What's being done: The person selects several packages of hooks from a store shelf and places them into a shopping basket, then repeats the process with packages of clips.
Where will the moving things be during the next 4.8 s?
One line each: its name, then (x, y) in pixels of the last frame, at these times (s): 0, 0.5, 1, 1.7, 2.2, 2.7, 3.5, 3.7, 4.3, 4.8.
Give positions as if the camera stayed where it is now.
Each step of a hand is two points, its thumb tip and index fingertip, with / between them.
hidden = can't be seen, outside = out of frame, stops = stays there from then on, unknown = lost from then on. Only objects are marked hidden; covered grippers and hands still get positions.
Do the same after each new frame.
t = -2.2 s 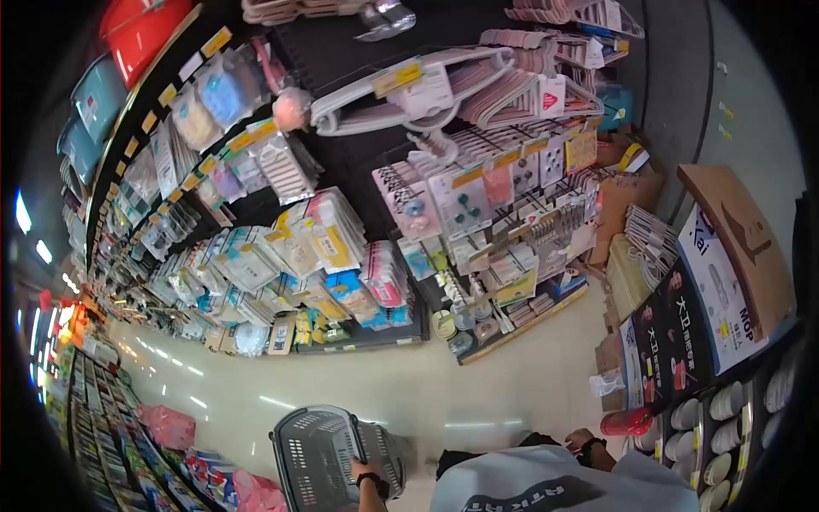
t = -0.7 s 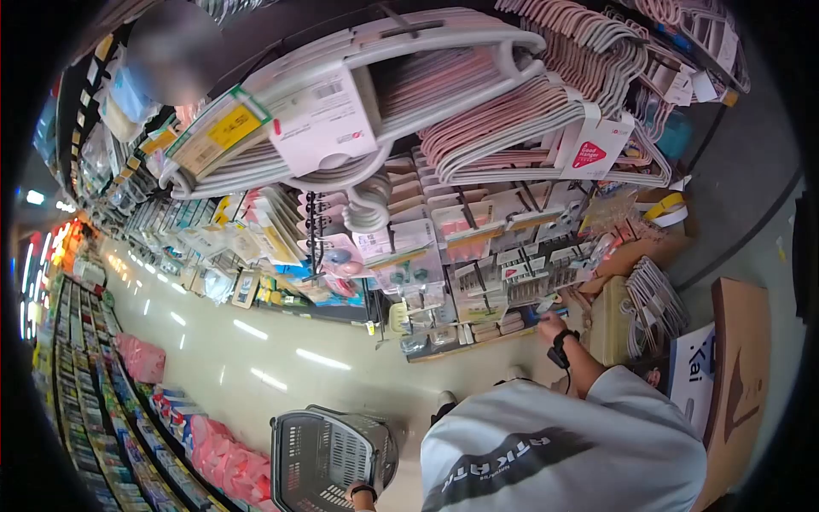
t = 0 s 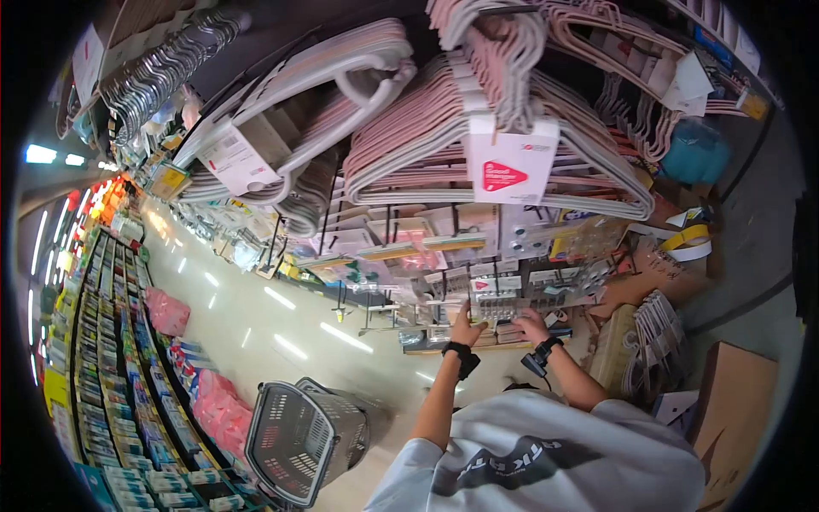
metal hook pack with red logo: (495, 298) (505, 320) (470, 351) (309, 439) (293, 425) hidden hidden hidden hidden hidden
metal hook pack with white header: hidden hidden hidden hidden hidden hidden (495, 285) (499, 297) (498, 305) (502, 318)
left hand: (484, 322)/(467, 299) (492, 344)/(486, 339) (453, 379)/(457, 372) (316, 461)/(318, 457) (363, 443)/(367, 437) (447, 389)/(454, 380) (494, 312)/(471, 293) (494, 322)/(478, 306) (487, 332)/(474, 314) (490, 334)/(474, 316)
right hand: (516, 318)/(520, 308) (536, 337)/(537, 336) (491, 361)/(493, 362) (316, 444)/(313, 435) (404, 415)/(406, 411) (486, 372)/(484, 368) (511, 312)/(514, 292) (518, 323)/(522, 302) (523, 321)/(526, 306) (515, 319)/(523, 305)

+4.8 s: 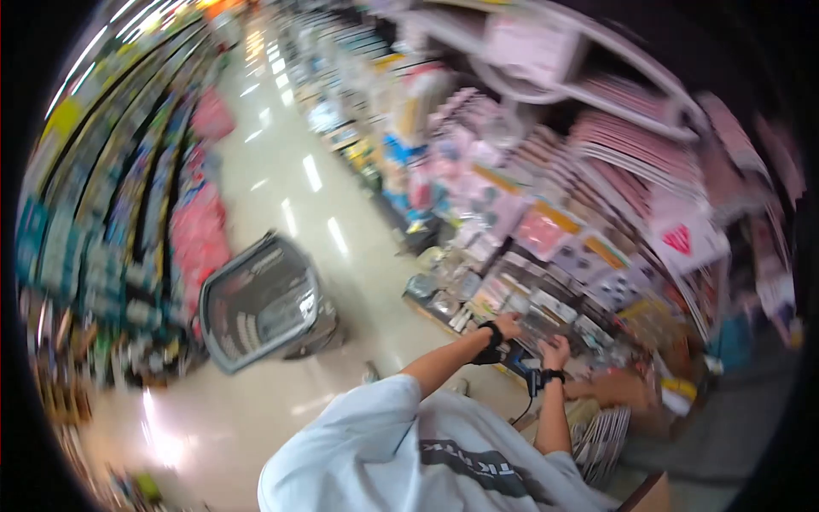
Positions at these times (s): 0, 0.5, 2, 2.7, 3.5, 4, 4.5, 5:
metal hook pack with white header: (534, 333) (500, 352) (294, 314) stops
metal clip pack with white header: hidden hidden hidden hidden (524, 282) (518, 289) (517, 291) (490, 323)
left hand: (524, 338)/(518, 314) (467, 369)/(459, 364) (316, 365)/(322, 361) (463, 324)/(470, 307) (507, 295)/(501, 273) (502, 282)/(500, 279) (501, 297)/(500, 291) (466, 318)/(475, 313)
right hand: (541, 342)/(554, 335) (498, 375)/(507, 368) (405, 356)/(407, 355) (477, 344)/(477, 341) (521, 309)/(534, 293) (525, 309)/(541, 292) (519, 319)/(521, 310) (488, 340)/(497, 328)

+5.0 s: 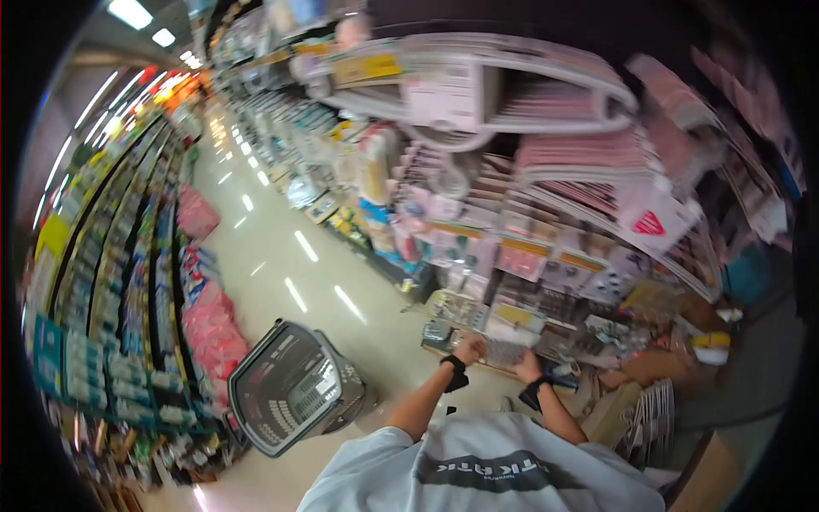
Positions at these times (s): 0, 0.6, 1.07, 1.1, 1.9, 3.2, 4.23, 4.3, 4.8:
metal clip pack with white header: (503, 351) (380, 383) (313, 397) (316, 400) hidden hidden hidden hidden hidden
left hand: (479, 353)/(486, 346) (375, 404)/(378, 400) (303, 409)/(304, 404) (303, 408)/(305, 404) (356, 397)/(349, 391) (539, 323)/(527, 300) (534, 318)/(529, 319) (534, 318)/(528, 317) (533, 318)/(532, 303)
right hand: (507, 366)/(512, 353) (402, 397)/(402, 388) (321, 395)/(326, 389) (320, 395)/(325, 390) (496, 384)/(492, 387) (558, 331)/(571, 314) stops

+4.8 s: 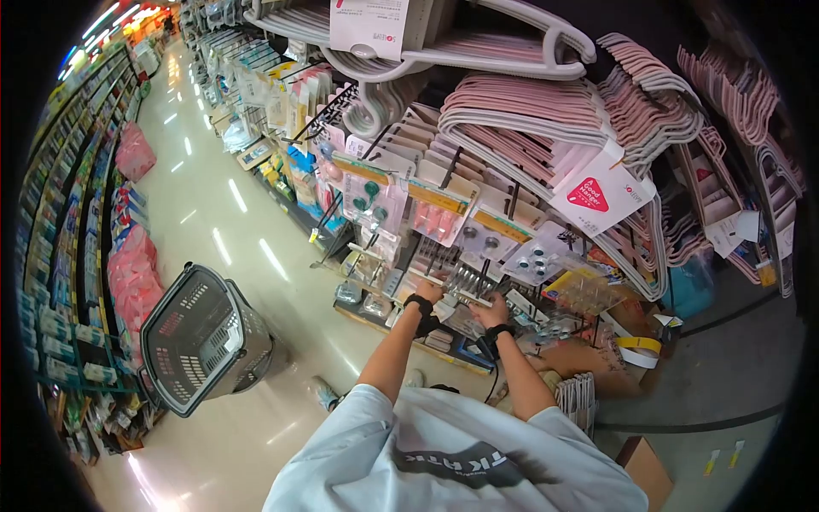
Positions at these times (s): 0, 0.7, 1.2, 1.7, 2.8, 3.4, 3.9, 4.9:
metal clip pack with white header: (468, 284) (471, 291) (461, 326) (399, 357) (204, 353) hidden hidden hidden
left hand: (447, 289)/(448, 273) (449, 303)/(453, 283) (436, 325)/(446, 312) (378, 375)/(380, 364) (194, 369)/(199, 366) (276, 375)/(283, 373) (419, 326)/(421, 312) (455, 289)/(449, 269)
right hand: (472, 305)/(487, 296) (478, 312)/(494, 301) (466, 340)/(480, 327) (415, 376)/(420, 358) (222, 357)/(226, 349) (332, 365)/(333, 364) (451, 316)/(451, 311) (482, 283)/(493, 274)

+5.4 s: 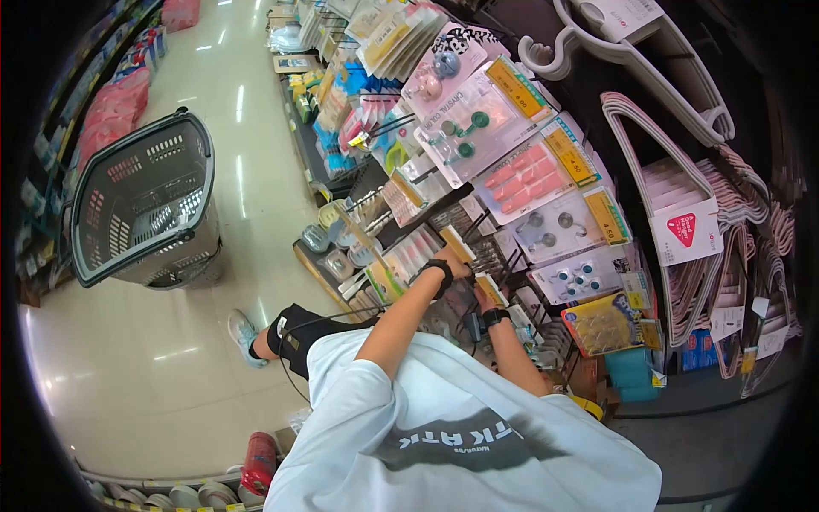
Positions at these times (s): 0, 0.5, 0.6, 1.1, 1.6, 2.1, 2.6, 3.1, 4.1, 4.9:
gray shopping basket: (147, 201) (147, 201) (147, 201) (147, 201) (147, 201) (147, 201) (145, 203) (149, 187) (147, 178) (147, 178)
metal clip pack with white header: (484, 265) (488, 265) (487, 266) (468, 287) (415, 310) (217, 210) (146, 211) hidden hidden hidden
left hand: (469, 272)/(467, 259) (478, 272)/(475, 256) (475, 277)/(472, 260) (458, 292)/(453, 268) (391, 321)/(385, 311) (192, 240)/(186, 239) (133, 255)/(124, 244) (143, 227)/(135, 220) (424, 278)/(430, 250) (447, 256)/(434, 224)
right hand: (499, 278)/(490, 270) (489, 271)/(487, 267) (501, 271)/(492, 266) (468, 305)/(472, 296) (428, 318)/(437, 313) (239, 222)/(247, 207) (211, 231)/(211, 233) (289, 286)/(289, 292) (454, 268)/(472, 257) (451, 265)/(454, 261)

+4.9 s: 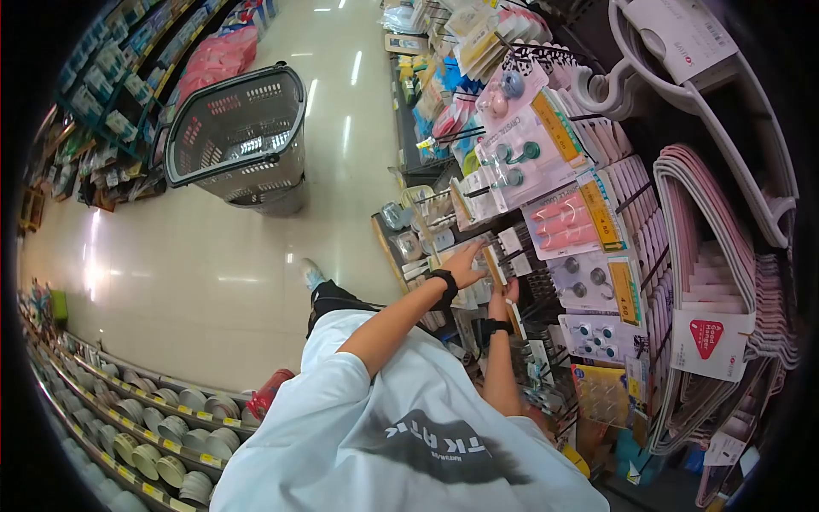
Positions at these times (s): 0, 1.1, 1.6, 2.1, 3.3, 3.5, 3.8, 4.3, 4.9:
metal clip pack with white header: (500, 260) (304, 191) (237, 152) hidden hidden hidden hidden hidden hidden
left hand: (485, 272)/(483, 238) (288, 193)/(295, 188) (214, 159)/(219, 158) (271, 198)/(279, 199) (483, 310)/(480, 302) (490, 311)/(489, 300) (502, 305)/(502, 281) (500, 304)/(508, 278) (531, 290)/(531, 261)
right hand: (497, 280)/(502, 277) (316, 216)/(328, 208) (254, 167)/(261, 163) (350, 245)/(350, 245) (541, 298)/(537, 294) (527, 297)/(523, 294) (527, 303)/(533, 302) (543, 305)/(533, 302) (545, 308)/(536, 299)

